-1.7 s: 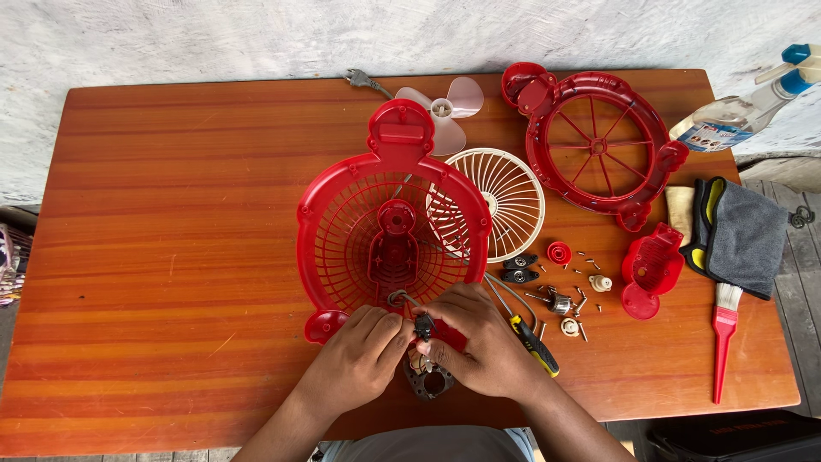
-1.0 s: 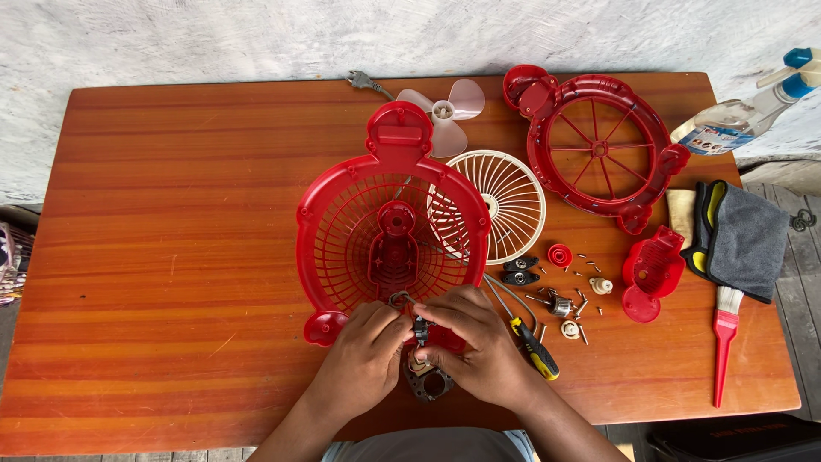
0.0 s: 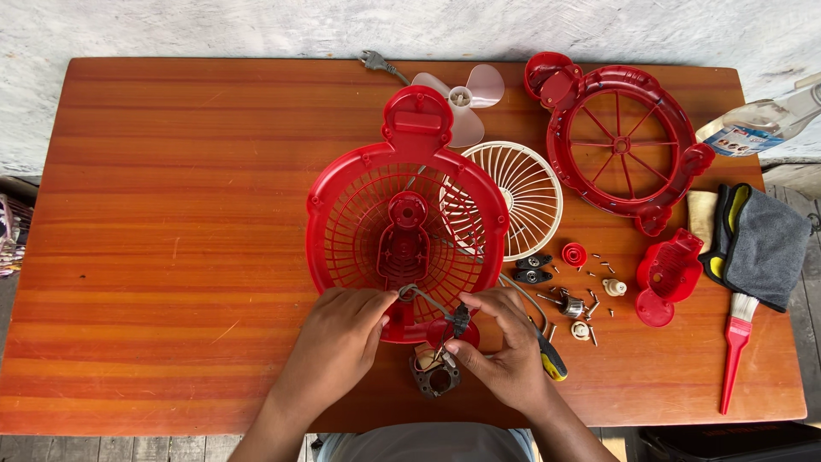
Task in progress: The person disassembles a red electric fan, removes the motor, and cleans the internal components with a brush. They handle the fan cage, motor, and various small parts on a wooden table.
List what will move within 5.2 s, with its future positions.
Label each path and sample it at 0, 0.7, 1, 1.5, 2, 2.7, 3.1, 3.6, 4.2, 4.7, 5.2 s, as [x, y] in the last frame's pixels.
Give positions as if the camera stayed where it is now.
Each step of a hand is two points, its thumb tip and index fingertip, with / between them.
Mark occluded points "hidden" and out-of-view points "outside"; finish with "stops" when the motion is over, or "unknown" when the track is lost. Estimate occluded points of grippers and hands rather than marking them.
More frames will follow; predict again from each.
red fan cage housing: [407, 231] [406, 234] [394, 231] [380, 232] [370, 238] [390, 241] [392, 240] [393, 245] [404, 251] [420, 241] [424, 239]
small black wired switch: [459, 318] [450, 318] [407, 338] [361, 377] [357, 388] [378, 404] [381, 405] [382, 418] [394, 427] [363, 419] [361, 400]
left hand: [386, 318]/[393, 294] [410, 346]/[402, 304] [391, 342]/[394, 320] [379, 352]/[389, 317] [384, 357]/[395, 309] [404, 365]/[398, 327] [417, 365]/[392, 294] [407, 367]/[397, 272] [420, 369]/[405, 273] [390, 362]/[410, 333] [384, 326]/[383, 312]
right hand: [446, 346]/[462, 295] [435, 347]/[453, 290] [502, 309]/[507, 280] [421, 325]/[410, 312] [418, 313]/[411, 311] [436, 320]/[429, 291] [433, 323]/[431, 283] [431, 316]/[444, 272] [424, 334]/[435, 287] [524, 306]/[534, 264] [479, 331]/[488, 301]

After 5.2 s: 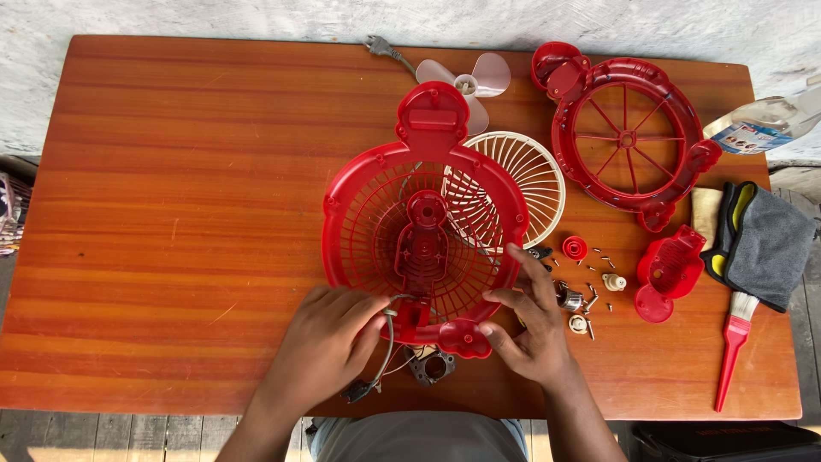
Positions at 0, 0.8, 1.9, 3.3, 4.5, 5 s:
red fan cage housing: [425, 232] [338, 227] [334, 191] stops
small black wired switch: [357, 391] [352, 388] [370, 346] [399, 320] [394, 321] [414, 329]
left hand: [382, 319]/[382, 305] [354, 291]/[355, 286] [368, 354]/[374, 329] [403, 341]/[400, 298] [397, 336]/[389, 306] [417, 344]/[412, 313]
right hand: [477, 326]/[488, 297] [433, 318]/[420, 276] [401, 345]/[380, 314] [426, 323]/[420, 302] [419, 317]/[424, 287] [424, 337]/[422, 317]

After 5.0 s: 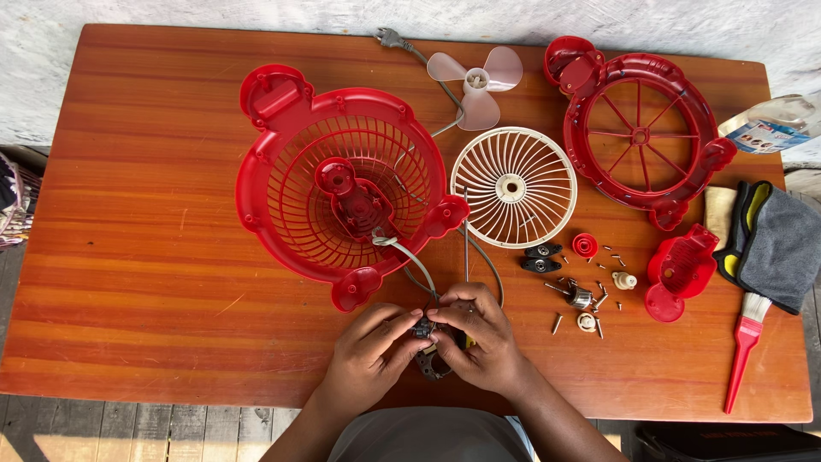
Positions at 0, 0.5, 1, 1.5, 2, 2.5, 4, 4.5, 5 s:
left hand: [425, 342]/[421, 311] [428, 342]/[423, 311] [423, 339]/[431, 308] [417, 339]/[432, 307] [420, 331]/[425, 299] [420, 331]/[421, 296] [414, 334]/[422, 312] [411, 330]/[424, 311] [406, 325]/[419, 307]
right hand: [432, 334]/[430, 315] [430, 332]/[431, 316] [429, 335]/[438, 329] [425, 337]/[441, 332] [429, 336]/[437, 318] [432, 322]/[433, 313] [435, 328]/[432, 323] [433, 327]/[434, 328] [436, 344]/[431, 318]

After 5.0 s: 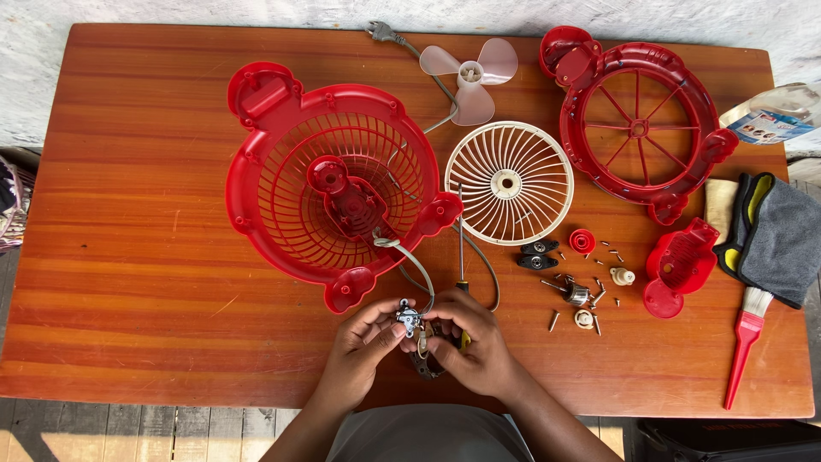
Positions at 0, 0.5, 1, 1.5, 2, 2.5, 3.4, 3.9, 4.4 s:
left hand: [398, 323]/[411, 305] [401, 327]/[408, 304] [402, 330]/[409, 307] [409, 336]/[409, 314] [406, 339]/[406, 310] [408, 339]/[409, 312] [401, 326]/[417, 307] stops
right hand: [428, 342]/[423, 317] [419, 347]/[427, 322] [412, 359]/[424, 328] [421, 350]/[429, 327] [420, 345]/[428, 323] [425, 338]/[426, 326] [426, 335]/[426, 323] [423, 337]/[427, 324] [421, 348]/[427, 320]

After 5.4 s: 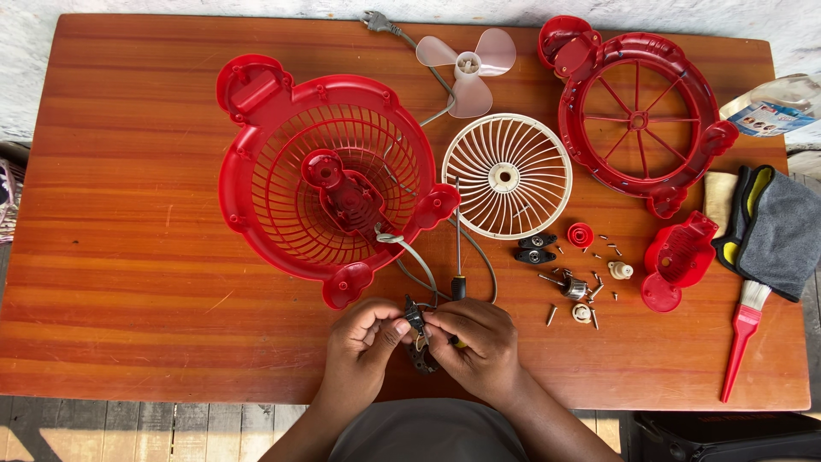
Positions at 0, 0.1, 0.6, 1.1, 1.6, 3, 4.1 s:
small black wired switch: [413, 316] [413, 315] [419, 314] [426, 313] [439, 314] [410, 299] [350, 317]
fan motor stator with coil: [423, 355] [423, 355] [423, 355] [423, 355] [423, 355] [423, 355] [431, 333]
left hand: [406, 322]/[409, 322] [407, 322]/[411, 320] [410, 321]/[414, 317] [412, 325]/[407, 320] [425, 334]/[420, 325] [374, 323]/[374, 306] [413, 366]/[401, 314]
right hand: [425, 323]/[427, 317] [425, 325]/[428, 317] [425, 323]/[428, 315] [430, 331]/[430, 318] [438, 325]/[441, 325] [471, 352]/[453, 317] [450, 354]/[456, 298]

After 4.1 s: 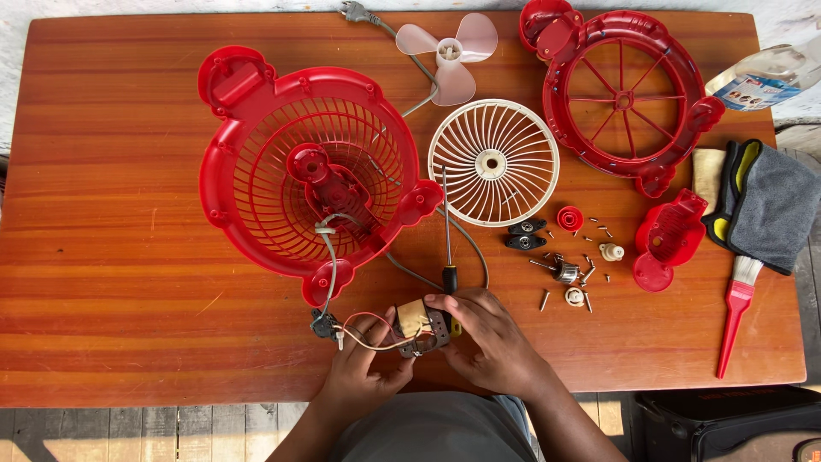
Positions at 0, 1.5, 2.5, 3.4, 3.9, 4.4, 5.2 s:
left hand: [407, 361]/[392, 310] [415, 368]/[407, 315] [409, 338]/[402, 300] [415, 344]/[399, 306] [420, 345]/[406, 306] stops
right hand: [443, 347]/[445, 291] [442, 365]/[454, 301] [422, 396]/[427, 308] [430, 354]/[426, 312] [435, 350]/[428, 331] [436, 349]/[431, 330] [438, 347]/[431, 320]

